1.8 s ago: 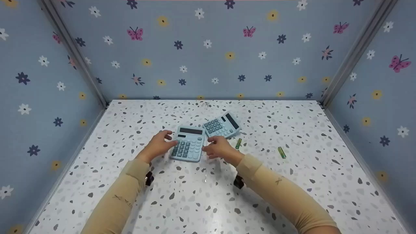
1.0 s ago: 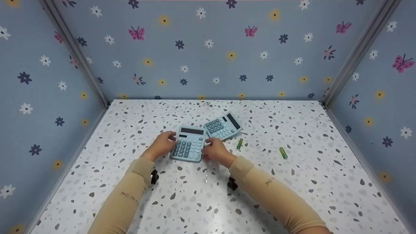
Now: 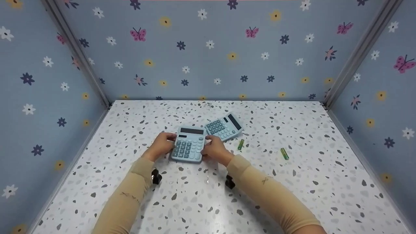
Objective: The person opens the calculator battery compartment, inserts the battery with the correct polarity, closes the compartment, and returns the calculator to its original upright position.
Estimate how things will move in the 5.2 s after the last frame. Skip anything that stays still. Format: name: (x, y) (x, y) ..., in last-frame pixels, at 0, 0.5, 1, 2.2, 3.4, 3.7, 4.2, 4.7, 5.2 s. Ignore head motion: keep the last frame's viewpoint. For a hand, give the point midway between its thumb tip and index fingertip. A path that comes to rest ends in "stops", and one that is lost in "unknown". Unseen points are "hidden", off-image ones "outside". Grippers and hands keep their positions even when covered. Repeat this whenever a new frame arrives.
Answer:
light blue calculator: (189, 144) (191, 141) (194, 138) (207, 135) (219, 147) (221, 152) (225, 161) (226, 163) (229, 162)
left hand: (170, 137) (173, 134) (177, 131) (188, 127) (201, 135) (205, 138) (210, 144) stops
right hand: (199, 142) (200, 141) (204, 138) (217, 134) (232, 133) (231, 136) (231, 143) (233, 147) (235, 145)

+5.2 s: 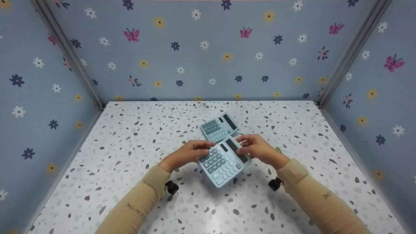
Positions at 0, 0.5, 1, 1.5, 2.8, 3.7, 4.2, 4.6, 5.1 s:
light blue calculator: (224, 162) (228, 158) (230, 158) (232, 159) (232, 151) (223, 143) (222, 144) (223, 146) (222, 148)
left hand: (208, 146) (208, 152) (212, 157) (215, 159) (212, 151) (207, 139) stops
right hand: (230, 145) (235, 142) (237, 143) (237, 144) (237, 136) (236, 138) (234, 137) (234, 138) (234, 135)

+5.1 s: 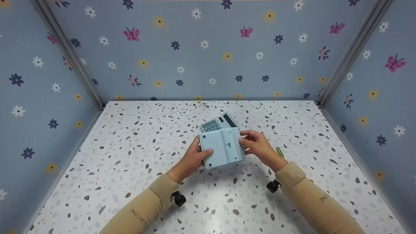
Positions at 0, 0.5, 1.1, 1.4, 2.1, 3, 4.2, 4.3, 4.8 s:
right hand: (234, 135) (234, 134) (229, 135) (227, 136) stops

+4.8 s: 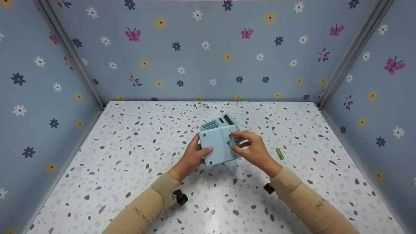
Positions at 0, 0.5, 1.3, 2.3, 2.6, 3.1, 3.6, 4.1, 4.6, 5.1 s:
light blue battery cover: (232, 141) (232, 142) (234, 139) (244, 133) (249, 131) (254, 133) (258, 135) (259, 139) (259, 145) (259, 150)
right hand: (226, 138) (226, 139) (228, 135) (240, 128) (244, 127) (248, 128) (252, 132) (254, 137) (253, 143) (253, 148)

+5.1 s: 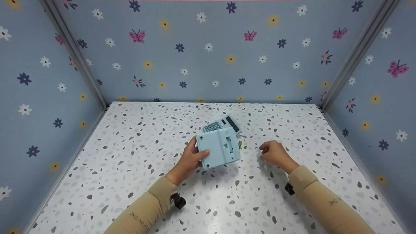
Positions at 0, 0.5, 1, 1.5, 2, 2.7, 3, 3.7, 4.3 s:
right hand: (256, 150) (255, 153) (254, 154) (253, 154) (254, 148) (260, 142) (264, 141) (270, 142) (274, 145)

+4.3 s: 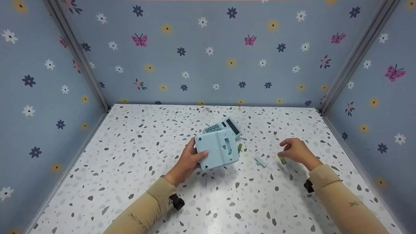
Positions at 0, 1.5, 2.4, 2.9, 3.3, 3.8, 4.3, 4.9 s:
green battery: (282, 159) (281, 158) (279, 156) (280, 150) (280, 147) (279, 143) (278, 141) (277, 139)
right hand: (274, 147) (275, 155) (273, 154) (274, 149) (273, 144) (273, 141) (272, 139) (271, 137)

